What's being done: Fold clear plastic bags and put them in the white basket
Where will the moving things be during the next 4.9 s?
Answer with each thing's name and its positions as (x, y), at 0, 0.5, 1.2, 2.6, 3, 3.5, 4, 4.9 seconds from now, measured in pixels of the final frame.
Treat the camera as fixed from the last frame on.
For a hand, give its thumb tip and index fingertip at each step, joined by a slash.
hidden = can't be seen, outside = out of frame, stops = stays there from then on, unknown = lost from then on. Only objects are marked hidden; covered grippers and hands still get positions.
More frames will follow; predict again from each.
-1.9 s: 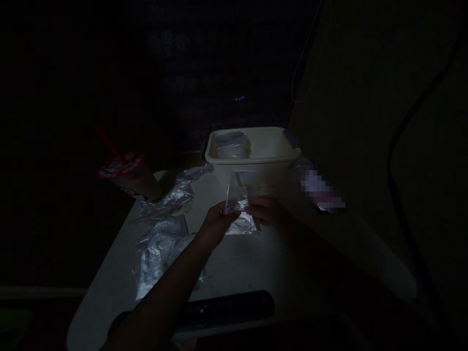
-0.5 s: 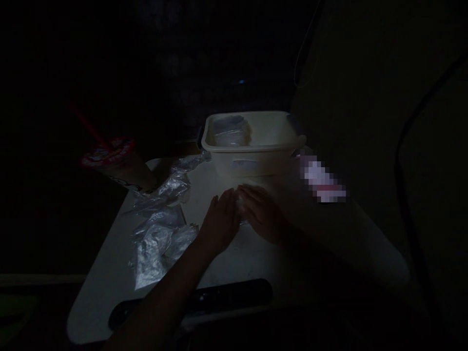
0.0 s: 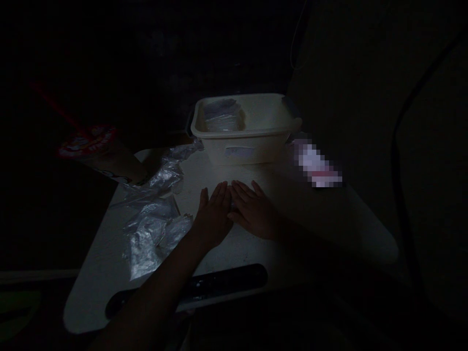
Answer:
small folded clear plastic bag: hidden hidden hidden (242, 203) (247, 205) (247, 204) (239, 203) (235, 190)
right hand: (228, 215)/(228, 191) (227, 217)/(229, 191) (227, 217)/(229, 191) (242, 193)/(239, 189) (248, 192)/(250, 193) (247, 191)/(247, 193) (245, 188)/(242, 184) (247, 187)/(251, 195)

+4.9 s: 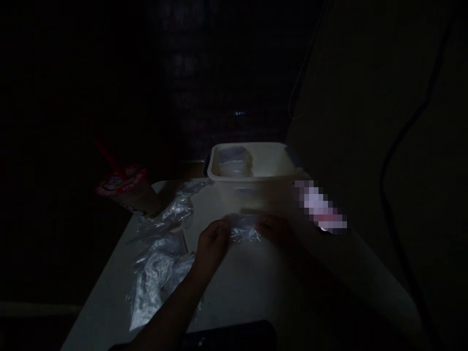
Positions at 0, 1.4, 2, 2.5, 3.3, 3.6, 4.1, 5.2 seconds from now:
small folded clear plastic bag: (244, 228) hidden (233, 157) stops
crinkled clear plastic bag: (176, 210) (176, 210) (176, 210) (178, 210) (232, 223) (249, 234) (244, 234) (245, 252)
left hand: (228, 226)/(232, 230) (225, 226)/(228, 217) (212, 223)/(215, 216) (201, 222)/(205, 225) (201, 215)/(201, 214) (240, 235)/(239, 230) (225, 233)/(225, 234) (214, 248)/(212, 226)

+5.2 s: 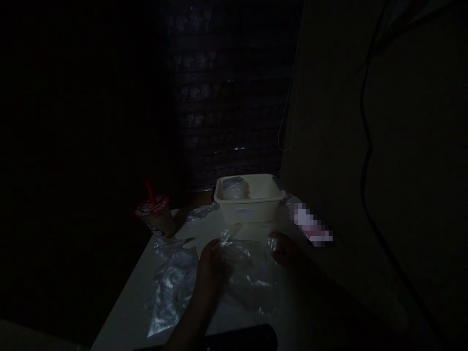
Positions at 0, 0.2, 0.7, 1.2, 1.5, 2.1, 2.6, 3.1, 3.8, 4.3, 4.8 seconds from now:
left hand: (221, 260)/(219, 241) (238, 287)/(247, 267) (265, 346)/(262, 297) (243, 286)/(248, 273) (242, 279)/(243, 262) (230, 271)/(227, 255) (210, 245)/(211, 254) (212, 253)/(209, 259) (222, 251)/(222, 248) (225, 234)/(219, 223) (205, 224)/(202, 219)
right hand: (275, 254)/(268, 238) (285, 245)/(277, 229) (255, 268)/(246, 257) (261, 262)/(250, 260) (259, 275)/(246, 268) (260, 275)/(246, 267) (260, 275)/(246, 267) (261, 275)/(248, 269) (249, 254)/(241, 253) (230, 237)/(226, 236) (229, 247)/(225, 247)

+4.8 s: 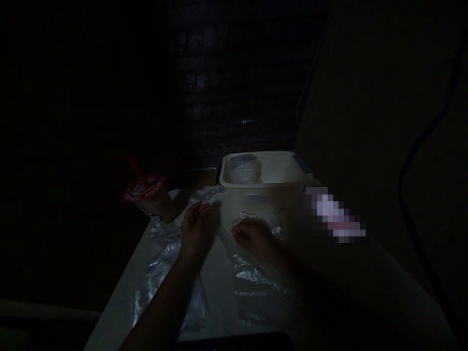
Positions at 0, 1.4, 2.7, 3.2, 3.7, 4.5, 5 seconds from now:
left hand: (208, 211)/(204, 204) (231, 230)/(227, 215) (231, 239)/(234, 245) (233, 240)/(233, 241) (231, 234)/(231, 239) (230, 232)/(230, 232) (240, 247)/(238, 253)
right hand: (237, 236)/(232, 236) (236, 227)/(234, 233) (244, 218)/(243, 222) (245, 216)/(244, 220) (239, 227)/(236, 216) (238, 227)/(238, 231) (242, 223)/(241, 227)

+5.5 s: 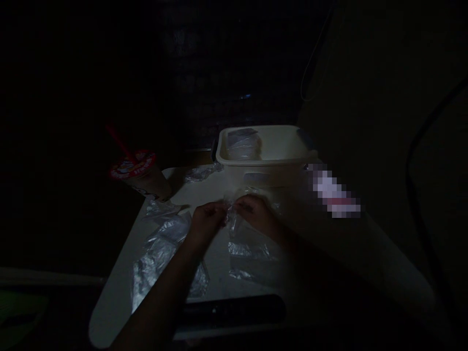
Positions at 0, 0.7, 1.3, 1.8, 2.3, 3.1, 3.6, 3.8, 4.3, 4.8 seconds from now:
left hand: (228, 209)/(229, 213) (228, 209)/(224, 208) (227, 209)/(226, 210) (229, 210)/(228, 211) (227, 210)/(225, 210) (227, 212)/(224, 211) (225, 208)/(223, 207) (228, 209)/(225, 206) (222, 206)/(220, 205) (233, 215)/(233, 212)

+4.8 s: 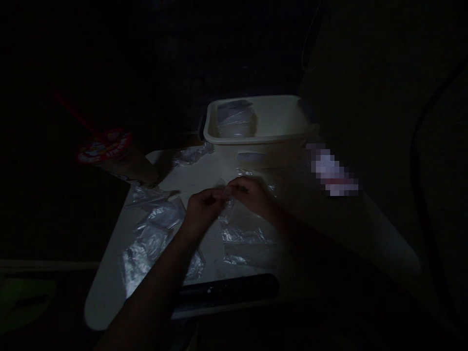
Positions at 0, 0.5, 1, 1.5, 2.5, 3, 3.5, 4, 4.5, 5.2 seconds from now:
left hand: (226, 199)/(226, 196) (225, 199)/(224, 200) (225, 197)/(225, 199) (225, 199)/(226, 201) (223, 198)/(223, 202) (218, 196)/(215, 199) (200, 188)/(196, 185) (190, 184)/(185, 175) (240, 209)/(238, 194) (243, 222)/(245, 204)
right hand: (228, 189)/(227, 193) (228, 189)/(225, 192) (229, 187)/(227, 192) (230, 184)/(228, 189) (229, 186)/(228, 188) (233, 179)/(226, 179) (232, 191)/(223, 185) (231, 193)/(220, 191) (250, 291)/(230, 259) (273, 254)/(254, 246)

